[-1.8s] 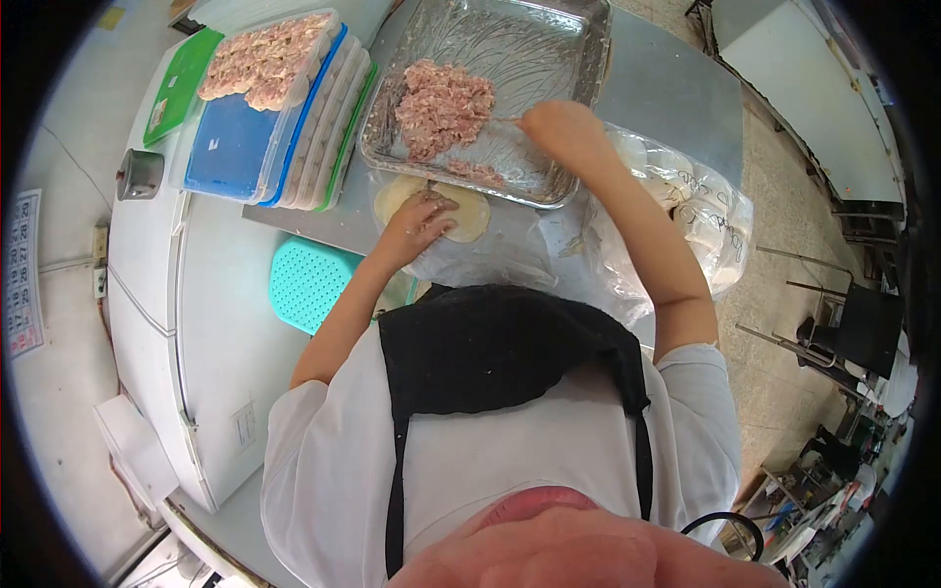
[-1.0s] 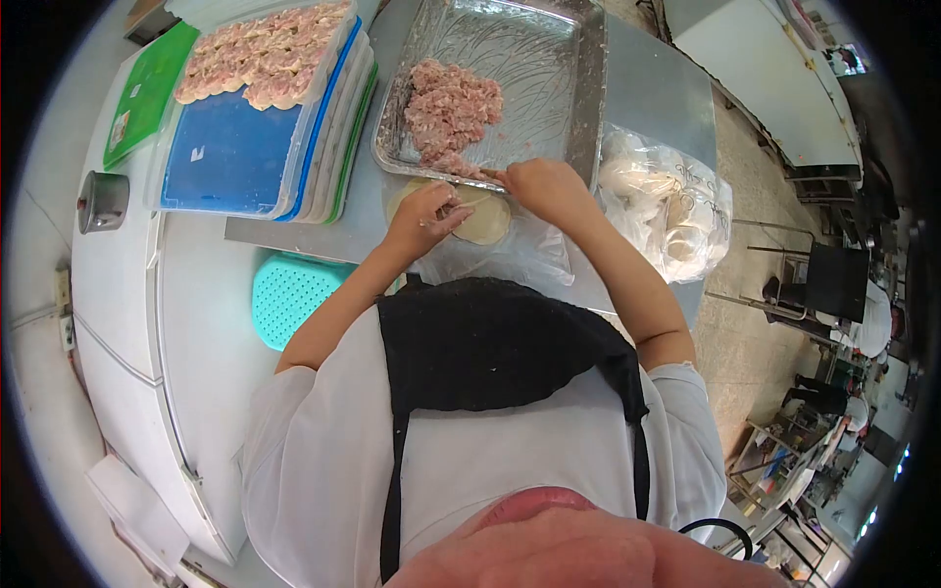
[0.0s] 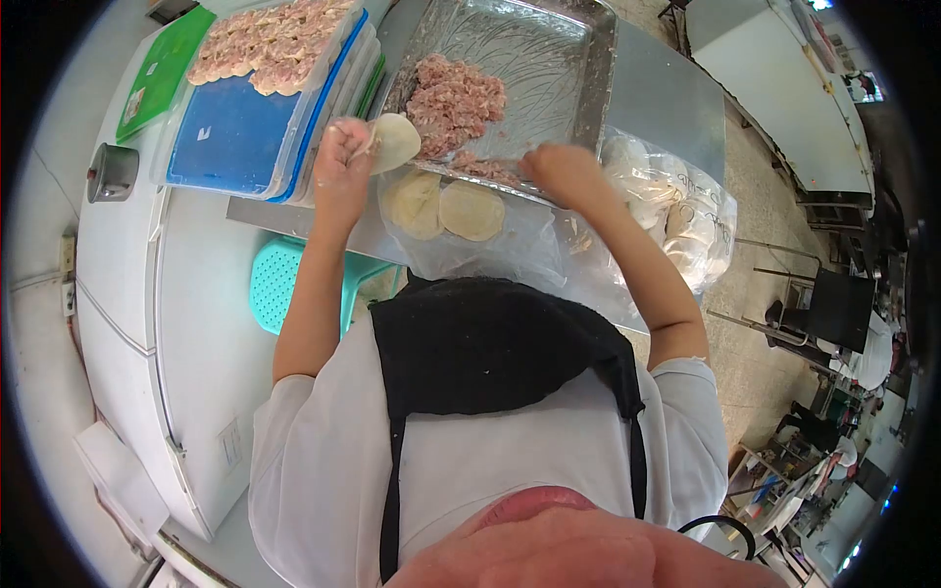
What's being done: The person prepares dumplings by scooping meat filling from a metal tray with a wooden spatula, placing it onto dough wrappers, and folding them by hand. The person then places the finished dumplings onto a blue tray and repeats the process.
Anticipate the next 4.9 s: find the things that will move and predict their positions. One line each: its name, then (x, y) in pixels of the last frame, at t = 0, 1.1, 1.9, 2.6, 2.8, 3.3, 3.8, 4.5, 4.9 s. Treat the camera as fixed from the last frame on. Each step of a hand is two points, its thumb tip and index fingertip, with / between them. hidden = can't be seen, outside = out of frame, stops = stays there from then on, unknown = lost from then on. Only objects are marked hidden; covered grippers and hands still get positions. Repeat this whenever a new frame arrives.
wooden spatula: (513, 165) (476, 117) (490, 113) (528, 125) (500, 128) (436, 109) (417, 144) (482, 148) (501, 173)
round dumpling wrapper: (393, 141) (416, 95) (427, 103) (422, 103) (443, 124) (336, 117) (215, 100) (256, 86) (248, 85)
left hand: (376, 139)/(373, 128) (362, 61)/(429, 49) (454, 115)/(462, 56) (445, 125)/(435, 82) (468, 134)/(483, 90) (355, 147)/(352, 92) (220, 123)/(216, 88) (254, 78)/(244, 37) (401, 183)/(413, 162)
right hand: (527, 163)/(539, 165) (507, 133)/(509, 119) (543, 139)/(531, 122) (555, 130)/(551, 116) (556, 154)/(541, 132) (493, 137)/(489, 100) (413, 159)/(421, 128) (517, 163)/(527, 166) (528, 178)/(534, 181)

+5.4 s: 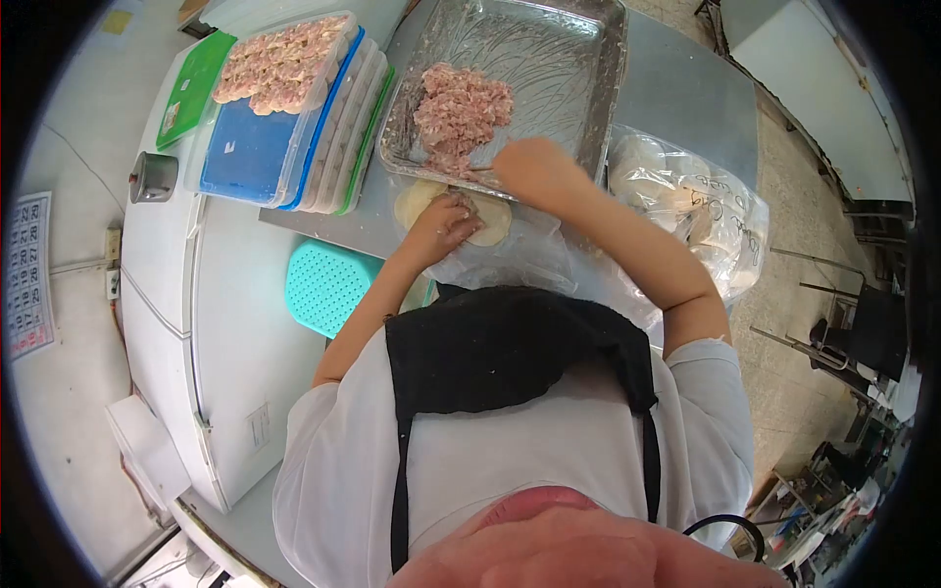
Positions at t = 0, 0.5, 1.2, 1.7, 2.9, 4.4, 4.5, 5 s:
wooden spatula: (485, 169) (522, 166) (443, 143) (450, 132) (475, 107) (410, 160) (450, 168) (443, 149)
round dumpling wrapper: (484, 218) (444, 201) (405, 186) (416, 108) (426, 117) (236, 116) (239, 106) (254, 105)
left hand: (475, 228)/(474, 216) (417, 179)/(420, 178) (374, 152)/(407, 154) (354, 83)/(412, 75) (443, 122)/(439, 94) (230, 139)/(223, 106) (232, 122)/(218, 93) (248, 112)/(234, 77)
right hand: (502, 172)/(514, 170) (555, 163)/(563, 165) (454, 148)/(459, 158) (479, 157)/(481, 143) (510, 132)/(498, 112) (419, 208)/(437, 183) (454, 229)/(470, 206) (463, 164)/(475, 149)

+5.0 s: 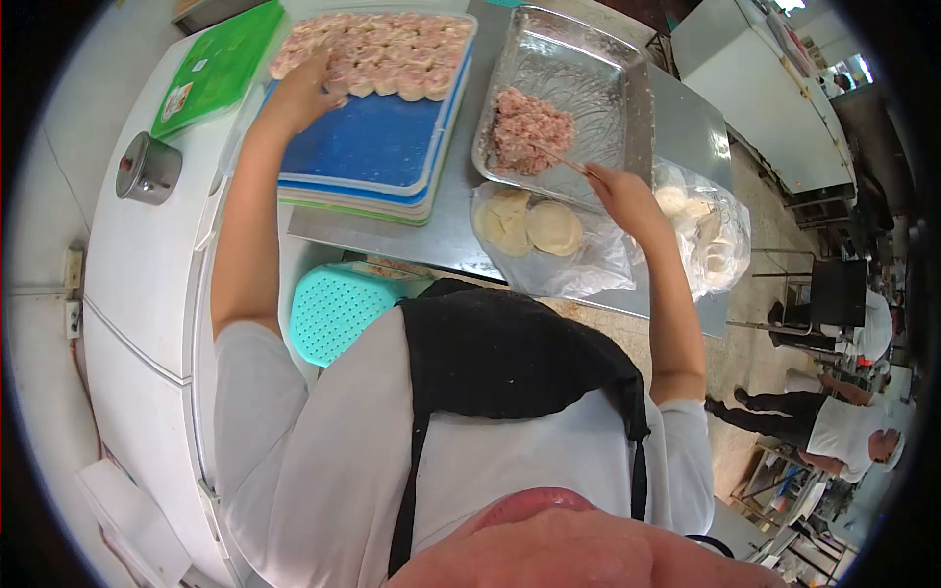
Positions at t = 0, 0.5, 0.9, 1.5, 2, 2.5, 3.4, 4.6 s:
wooden spatula: (566, 162) (545, 186) (560, 177) (553, 182) (575, 171) (598, 171) (619, 144) (622, 150)
round dumpling wrapper: (554, 228) (554, 228) (561, 231) (544, 218) (550, 198) (521, 144) (532, 132) (568, 145)
creased dumpling wrapper: hidden hidden hidden hidden (553, 202) (580, 207) (621, 144) (619, 157)
left hand: (343, 86)/(331, 41) (557, 240)/(563, 221) (568, 235)/(564, 227) (567, 212)/(558, 209) (547, 179)/(550, 183) (510, 114)/(520, 112) (509, 90)/(535, 94) (611, 164)/(611, 132)
right hand: (592, 176)/(591, 165) (560, 183)/(547, 173) (581, 178)/(571, 173) (570, 181)/(560, 179) (567, 194)/(562, 196) (596, 194)/(594, 207) (653, 164)/(648, 151) (664, 168)/(646, 155)

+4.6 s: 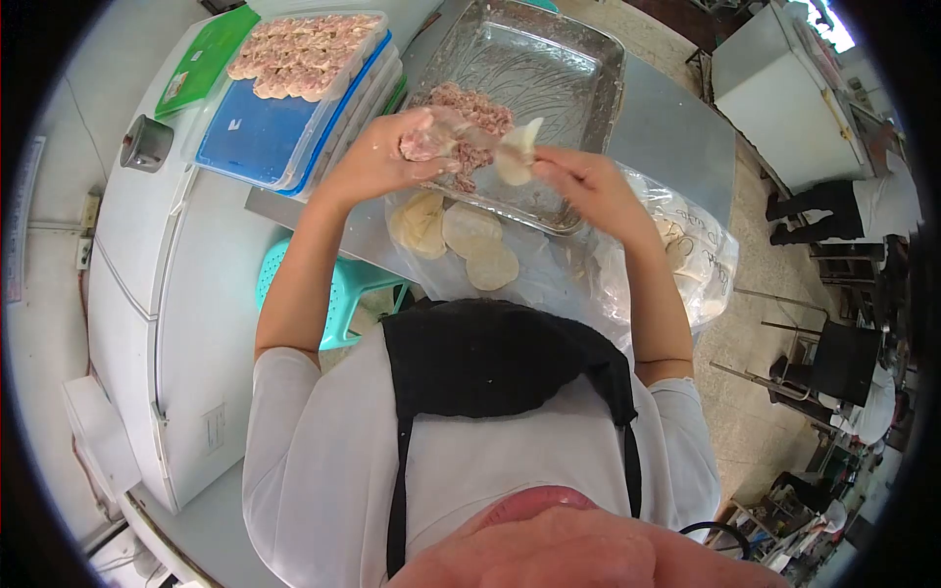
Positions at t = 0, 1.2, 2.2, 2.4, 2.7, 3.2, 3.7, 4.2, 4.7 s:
wooden spatula: (488, 143) (486, 176) (543, 188) (571, 193) (569, 207) (485, 200) (484, 193) (494, 196) (481, 191)
round dumpling wrapper: (425, 140) (226, 96) hidden hidden hidden hidden hidden hidden hidden
round dumpling wrapper: (493, 266) (493, 266) (493, 266) (493, 266) (496, 261) (383, 205) (373, 148) (405, 133) (402, 128)
creased dumpling wrapper: (516, 153) (497, 219) (545, 227) (572, 226) (578, 237) (461, 236) stops
left hand: (450, 158)/(456, 121) (238, 104)/(234, 75) (263, 102)/(267, 76) (441, 246)/(459, 232) (487, 270)/(496, 259) (379, 192)/(382, 186) (362, 138)/(370, 123) (399, 132)/(408, 119) (392, 116)/(403, 112)
right hand: (544, 163)/(531, 148) (479, 225)/(496, 207) (553, 234)/(560, 222) (586, 235)/(592, 223) (596, 240)/(598, 226) (486, 207)/(490, 205) (497, 187)/(511, 200) (509, 190)/(521, 208) (493, 185)/(501, 197)

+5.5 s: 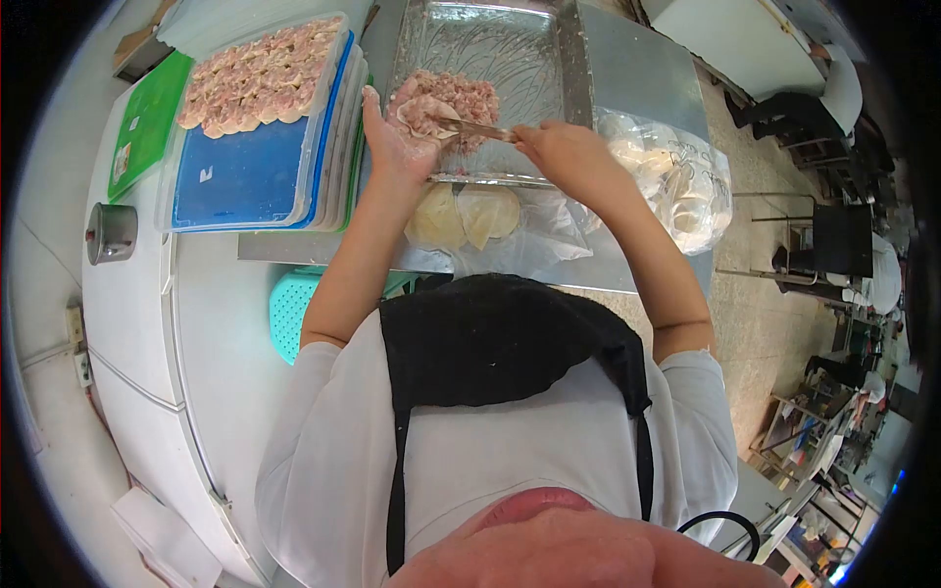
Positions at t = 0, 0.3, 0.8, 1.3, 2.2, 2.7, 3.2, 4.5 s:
wooden spatula: (485, 131) (489, 126) (514, 137) (525, 114) (548, 106) (447, 133) (502, 144) (504, 141)
round dumpling wrapper: (425, 119) (421, 111) (481, 133) (452, 114) (462, 123) (361, 124) (193, 150) hidden
left hand: (367, 83)/(426, 76) (388, 77)/(423, 70) (486, 146)/(488, 100) (477, 133)/(457, 102) (492, 138)/(480, 87) (391, 137)/(381, 110) (206, 161)/(199, 141) (499, 223)/(504, 204)
right hand: (521, 144)/(521, 129) (525, 138)/(519, 121) (560, 154)/(544, 136) (554, 119)/(547, 112) (578, 118)/(572, 108) (483, 151)/(482, 116) (504, 148)/(490, 146) (527, 142)/(531, 139)

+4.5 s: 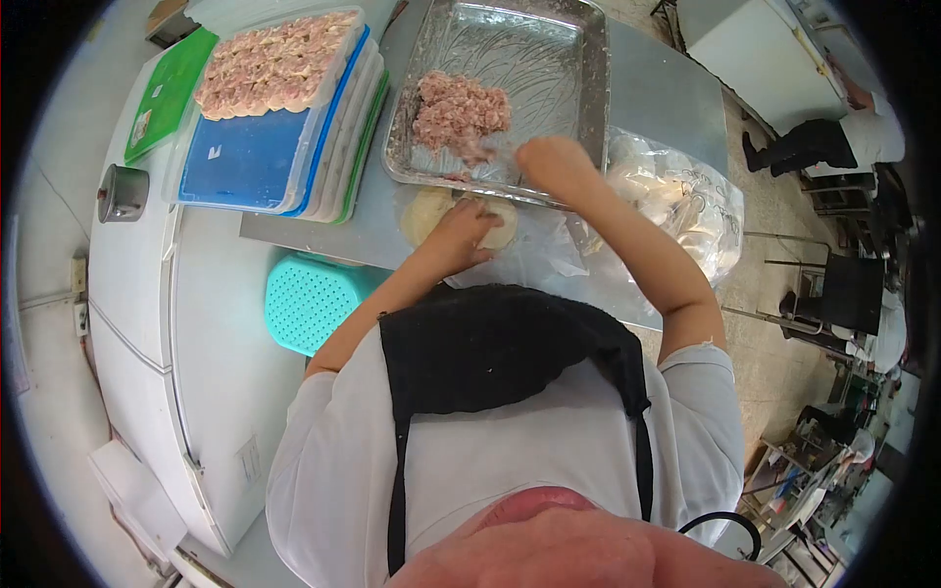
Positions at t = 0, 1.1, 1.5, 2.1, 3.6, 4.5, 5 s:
wooden spatula: (507, 151) (480, 175) (479, 173) (459, 118) (543, 105) (389, 138) (463, 179)
round dumpling wrapper: hidden (430, 214) (408, 191) (415, 115) (444, 111) (220, 146) (182, 115)
left hand: (492, 234)/(500, 216) (440, 202)/(438, 191) (393, 170)/(411, 161) (356, 88)/(411, 79) (478, 122)/(466, 95) (237, 163)/(235, 125) (191, 121)/(180, 93)
right hand: (531, 154)/(536, 152) (494, 171)/(510, 176) (493, 167)/(505, 174) (498, 146)/(500, 132) (577, 117)/(563, 105) (393, 151)/(398, 119) (461, 220)/(475, 200)

